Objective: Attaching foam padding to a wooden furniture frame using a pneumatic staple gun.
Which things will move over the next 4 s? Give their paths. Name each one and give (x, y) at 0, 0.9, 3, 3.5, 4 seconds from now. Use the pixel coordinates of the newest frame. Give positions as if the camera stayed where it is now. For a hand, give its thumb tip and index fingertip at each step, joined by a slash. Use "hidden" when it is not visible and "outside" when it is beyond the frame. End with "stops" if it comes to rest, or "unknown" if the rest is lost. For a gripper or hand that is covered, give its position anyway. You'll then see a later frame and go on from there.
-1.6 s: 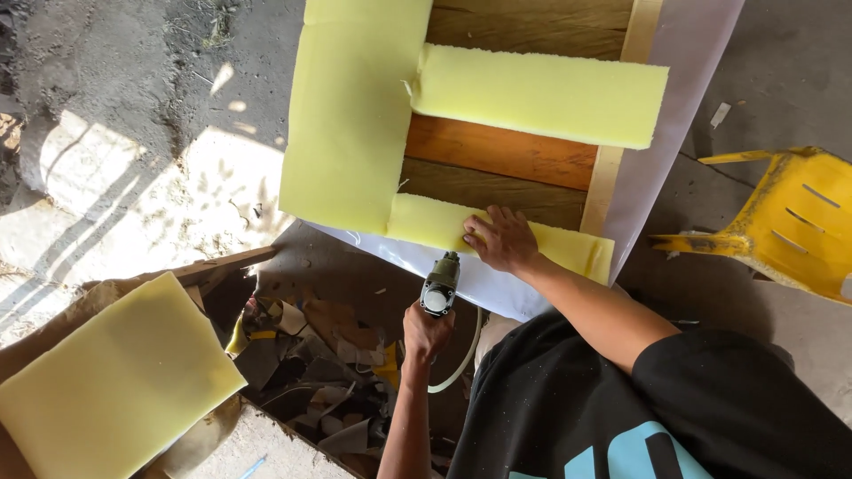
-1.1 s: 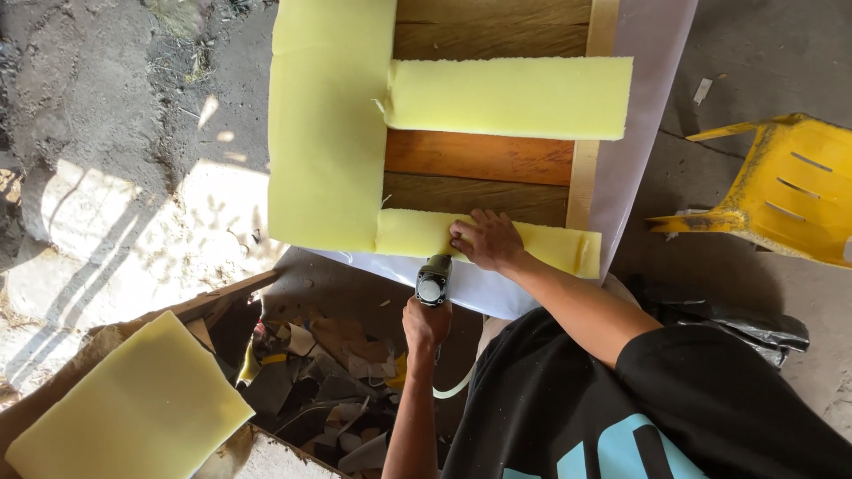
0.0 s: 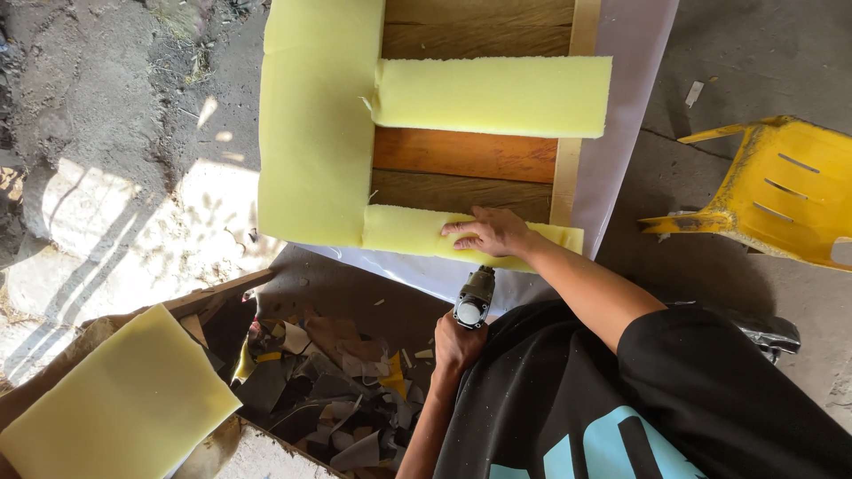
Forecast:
pneumatic staple gun: (474, 298) (469, 313) hidden hidden (711, 267)
foam-padded wooden frame: (419, 96) (419, 96) (432, 111) (436, 142) (439, 152)
right hand: (455, 247)/(441, 229) (458, 253)/(441, 232) outside (610, 48)/(632, 41) (567, 34)/(578, 42)

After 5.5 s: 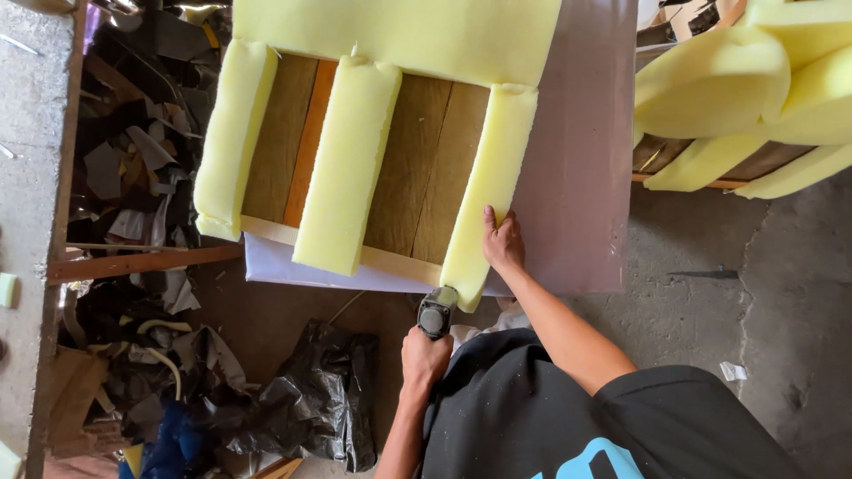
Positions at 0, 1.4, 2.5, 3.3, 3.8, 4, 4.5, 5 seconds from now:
pneumatic staple gun: (435, 314) (490, 344) (547, 292) (525, 249) (513, 246) (530, 247) (560, 196) (553, 183)
left hand: (440, 345)/(444, 347) (508, 371)/(502, 367) (580, 282)/(600, 281) (561, 247)/(575, 242) (543, 244)/(554, 240) (566, 241)/(578, 237) (592, 199)/(605, 198) (586, 185)/(598, 186)
right hand: (487, 207)/(502, 216) (490, 202)/(510, 199) (503, 228)/(459, 242) (486, 230)/(464, 243) (488, 226)/(464, 240) (517, 194)/(469, 214) (515, 147)/(473, 175) (499, 162)/(475, 177)

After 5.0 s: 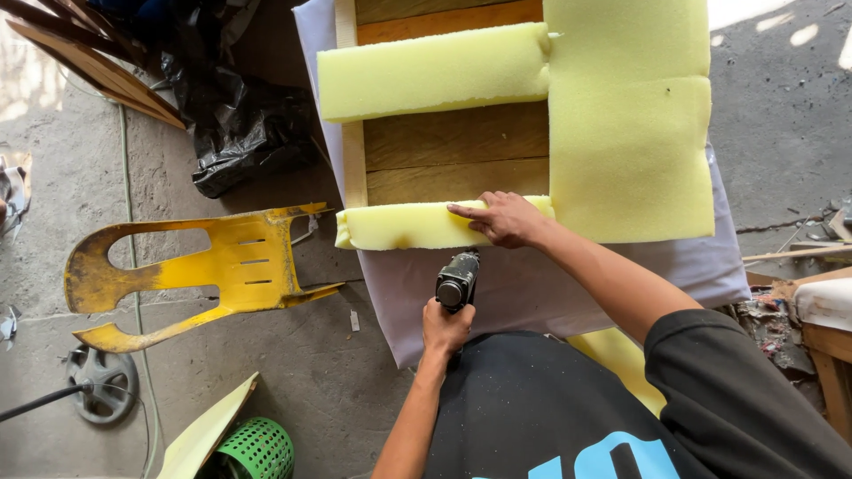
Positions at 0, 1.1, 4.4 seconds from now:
pneumatic staple gun: (457, 283) (452, 302) (229, 8)
left hand: (461, 314)/(462, 324) (457, 330)/(455, 331) (210, 25)/(209, 22)
right hand: (470, 228)/(451, 210) (467, 236)/(450, 208) (377, 92)/(389, 139)

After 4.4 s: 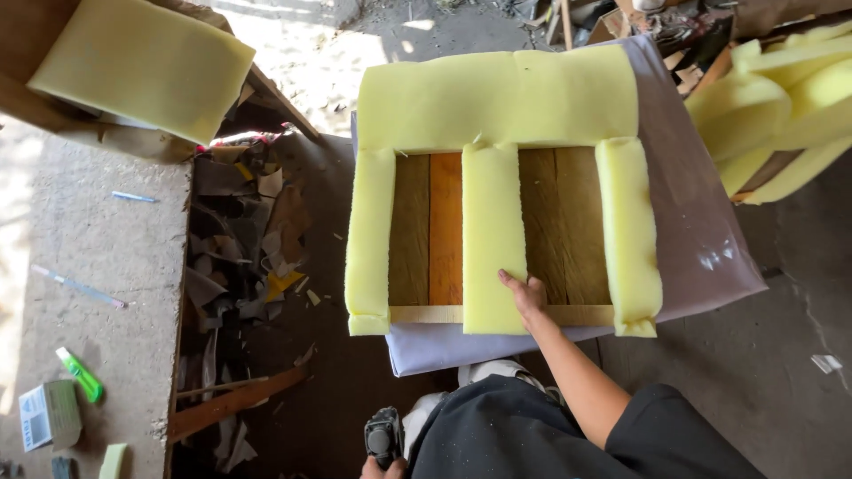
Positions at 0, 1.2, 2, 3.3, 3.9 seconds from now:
pneumatic staple gun: (383, 436) (389, 398) (467, 332) (515, 329) (482, 353)
left hand: (402, 459)/(393, 465) (402, 421)/(396, 432) (470, 357)/(470, 367) (515, 349)/(505, 350) (486, 382)/(475, 377)
right hand: (499, 272)/(524, 278) (504, 265)/(512, 274) (495, 276)/(506, 297) (497, 272)/(524, 282) (506, 322)/(531, 288)

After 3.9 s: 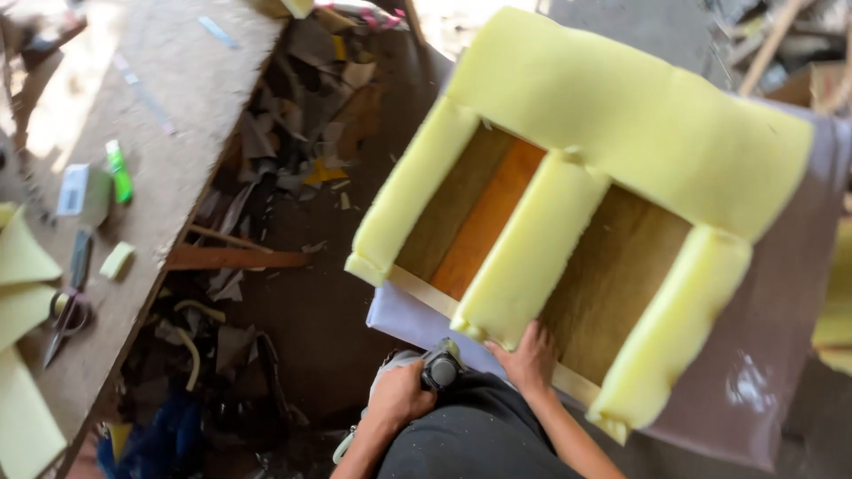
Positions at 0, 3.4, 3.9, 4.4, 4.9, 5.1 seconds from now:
long knife with reddish tip: hidden hidden hidden (321, 94) (360, 271) (349, 264)
right hand: (485, 344)/(527, 327) (388, 278)/(382, 280) (385, 286)/(394, 296) (374, 281)/(373, 282) (373, 284)/(381, 285) (372, 285)/(380, 287)

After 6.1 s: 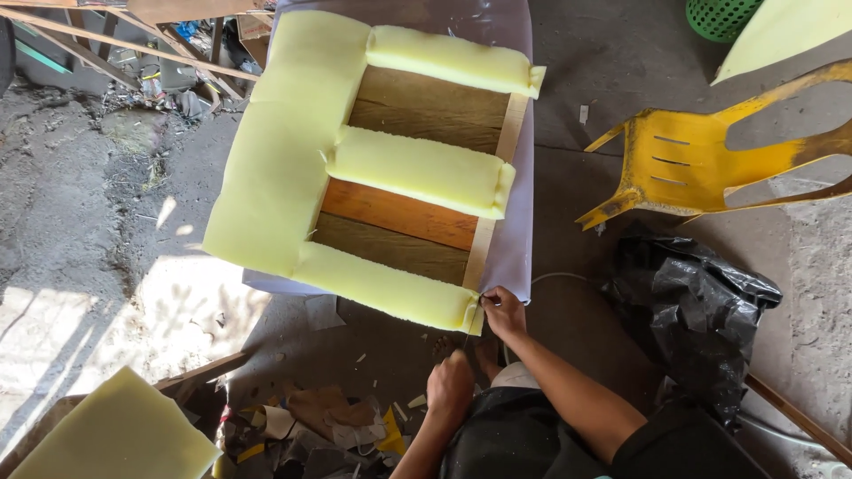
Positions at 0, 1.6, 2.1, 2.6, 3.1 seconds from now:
long knife with reddish tip: (467, 327) (427, 355) (430, 364) (433, 373) (343, 365)
left hand: (456, 371)/(461, 372) (418, 397)/(425, 407) unknown
right hand: (483, 298)/(483, 298) (487, 385)/(488, 347) (537, 244)/(540, 247) (540, 165)/(539, 177) (577, 163)/(582, 175)

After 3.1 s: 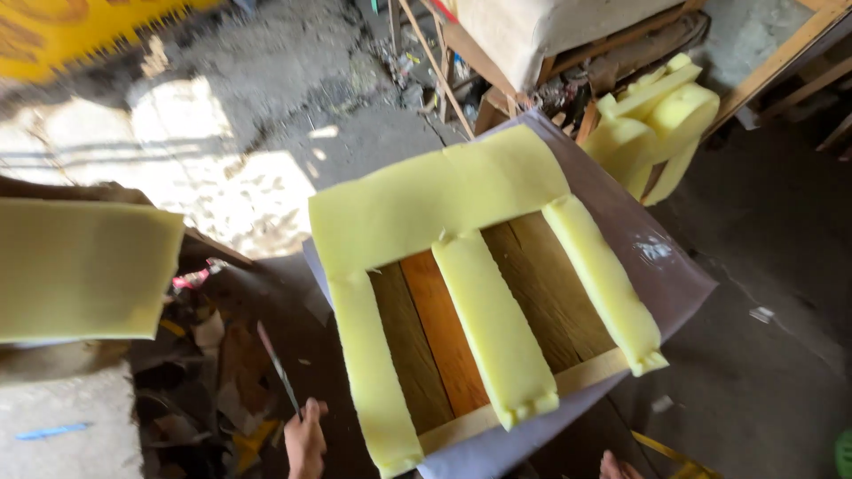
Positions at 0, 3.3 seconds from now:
long knife with reddish tip: (282, 375) (323, 463)
left hand: (311, 403)/(328, 409) outside
right hand: (614, 442)/(608, 454) (709, 416)/(708, 415)

